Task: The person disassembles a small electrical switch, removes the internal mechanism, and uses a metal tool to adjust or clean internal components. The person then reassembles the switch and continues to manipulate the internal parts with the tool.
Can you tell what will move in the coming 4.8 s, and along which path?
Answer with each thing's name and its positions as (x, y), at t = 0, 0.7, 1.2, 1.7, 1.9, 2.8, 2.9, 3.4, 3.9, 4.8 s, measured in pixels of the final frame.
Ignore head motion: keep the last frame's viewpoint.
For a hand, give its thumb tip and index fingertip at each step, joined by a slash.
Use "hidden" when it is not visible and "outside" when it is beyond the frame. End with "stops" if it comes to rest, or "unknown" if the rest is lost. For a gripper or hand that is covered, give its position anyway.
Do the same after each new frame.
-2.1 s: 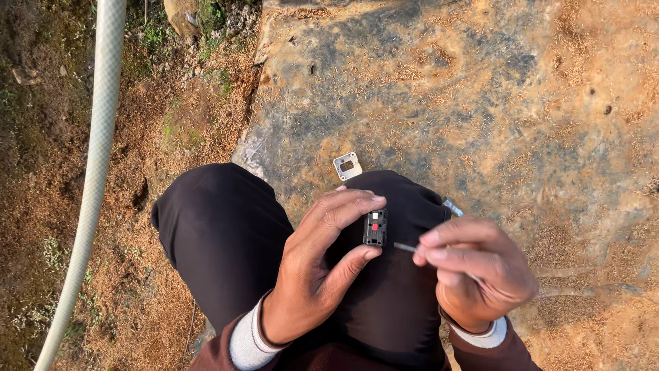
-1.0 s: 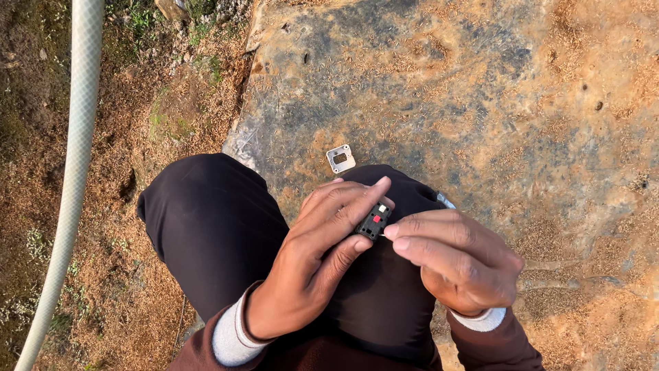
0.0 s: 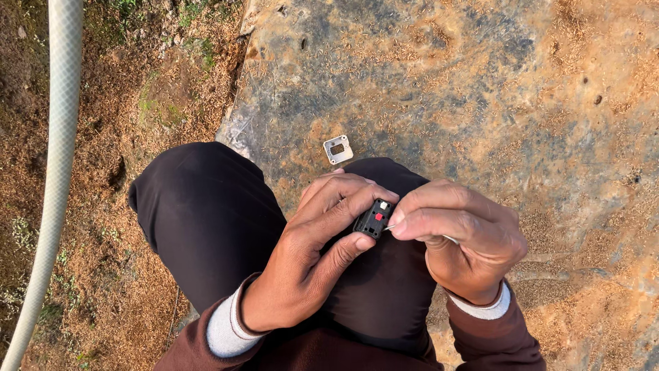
small black switch with red and white buttons: (376, 218) (377, 235) (374, 246) (372, 248) (372, 250) (364, 246) (362, 246) (358, 248) (373, 254) (374, 249)
thin metal tool: (420, 232) (424, 258) (432, 256) (427, 262) (427, 263) (418, 259) (417, 256) (406, 258) (414, 281) (414, 271)
left hand: (375, 244)/(386, 193) (376, 255)/(388, 209) (370, 267)/(386, 219) (371, 269)/(384, 221) (369, 269)/(384, 224) (370, 271)/(368, 218) (370, 271)/(366, 218) (366, 264)/(357, 220) (362, 264)/(366, 249) (373, 257)/(366, 240)
right hand: (406, 223)/(408, 219) (421, 259)/(418, 247) (431, 252)/(434, 240) (419, 258)/(426, 243) (420, 259)/(425, 244) (410, 258)/(417, 243) (407, 258)/(413, 243) (396, 255)/(406, 239) (405, 279)/(419, 264) (411, 267)/(416, 257)

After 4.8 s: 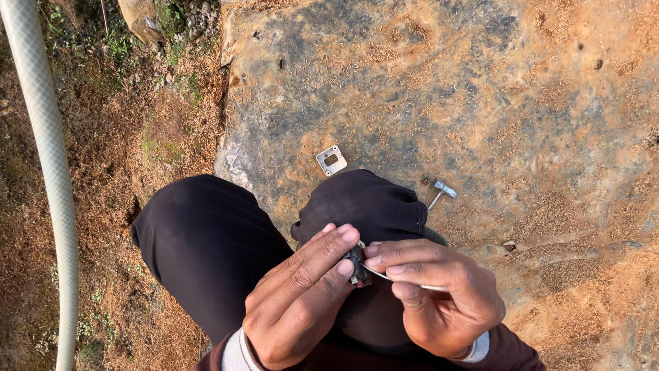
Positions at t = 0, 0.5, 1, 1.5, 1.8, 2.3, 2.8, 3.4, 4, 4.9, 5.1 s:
small black switch with red and white buttons: (357, 266) (355, 256) (349, 247) (351, 242) (352, 240) (357, 255) (361, 259) (358, 258) (355, 246) (360, 245) (366, 255)
thin metal tool: (402, 282) (387, 290) (373, 287) (373, 279) (377, 272) (406, 280) (410, 277) (401, 287) (387, 289) (404, 262) (415, 271)
left hand: (360, 272)/(345, 260) (362, 266)/(347, 254) (362, 258)/(338, 248) (362, 250)/(336, 242) (362, 244)/(338, 237) (364, 264)/(354, 260) (359, 275)/(353, 267) (356, 275)/(349, 269) (357, 263)/(347, 256) (361, 251)/(348, 249) (356, 272)/(345, 270)
right hand: (397, 279)/(404, 266) (373, 283)/(387, 267) (360, 272)/(375, 265) (362, 265)/(375, 259) (367, 264)/(382, 255) (404, 274)/(406, 263) (410, 272)/(406, 264) (395, 276)/(400, 268) (375, 269)/(389, 261) (400, 254)/(402, 249) (418, 263)/(416, 258)

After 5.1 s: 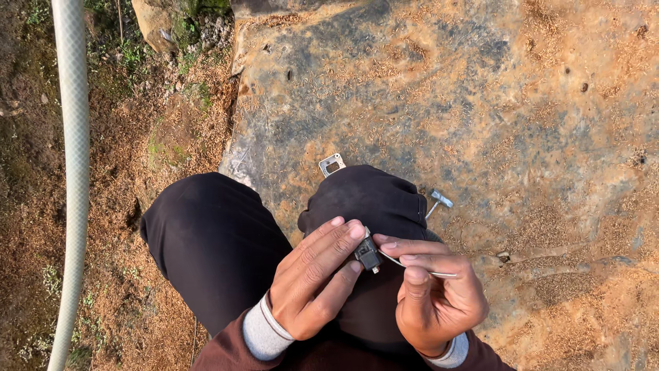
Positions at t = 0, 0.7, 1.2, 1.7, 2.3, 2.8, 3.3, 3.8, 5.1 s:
small black switch with red and white buttons: (368, 251) (386, 259) (378, 273) (373, 272) (372, 272) (369, 262) (368, 268) (365, 261) (392, 259)
thin metal tool: (414, 269) (441, 279) (426, 281) (428, 275) (423, 286) (413, 282) (417, 270) (406, 287) (430, 273)
left hand: (357, 268)/(348, 264) (369, 272)/(378, 240) (362, 289)/(361, 275) (366, 290)/(359, 274) (361, 287)/(359, 270) (364, 275)/(356, 262) (354, 281)/(355, 264) (361, 269)/(351, 260) (382, 279)/(378, 261)
right hand: (417, 260)/(415, 257) (439, 274)/(443, 262) (422, 278)/(427, 268) (420, 271)/(429, 261) (405, 283)/(417, 273) (398, 274)/(410, 262) (406, 269)/(408, 260) (392, 283)/(403, 269) (431, 259)/(427, 254)

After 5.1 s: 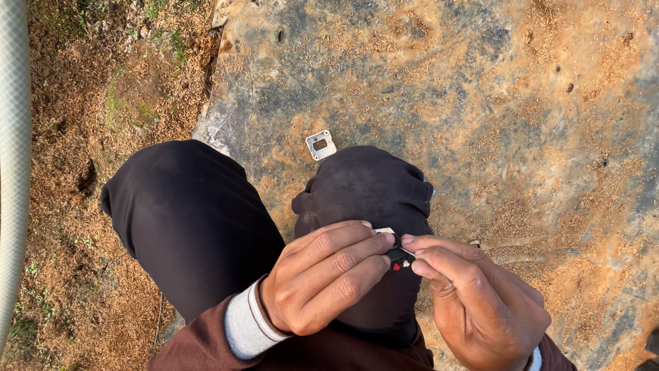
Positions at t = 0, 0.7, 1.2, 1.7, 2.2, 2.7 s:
small black switch with red and white buttons: (394, 249) (392, 242) (386, 235) (389, 236) (389, 226) (388, 236)
thin metal tool: (428, 265) (424, 265) (424, 264) (418, 267) (421, 250) (413, 262)
left hand: (381, 270)/(381, 251) (378, 267)/(380, 254) (381, 263)/(386, 237) (381, 254)/(379, 245) (376, 249)/(380, 227) (377, 256)/(380, 242)
right hand: (429, 250)/(428, 245) (424, 251)/(429, 250) (419, 252)/(424, 248) (417, 249)/(419, 245) (416, 235)/(416, 229) (413, 249)/(410, 246)

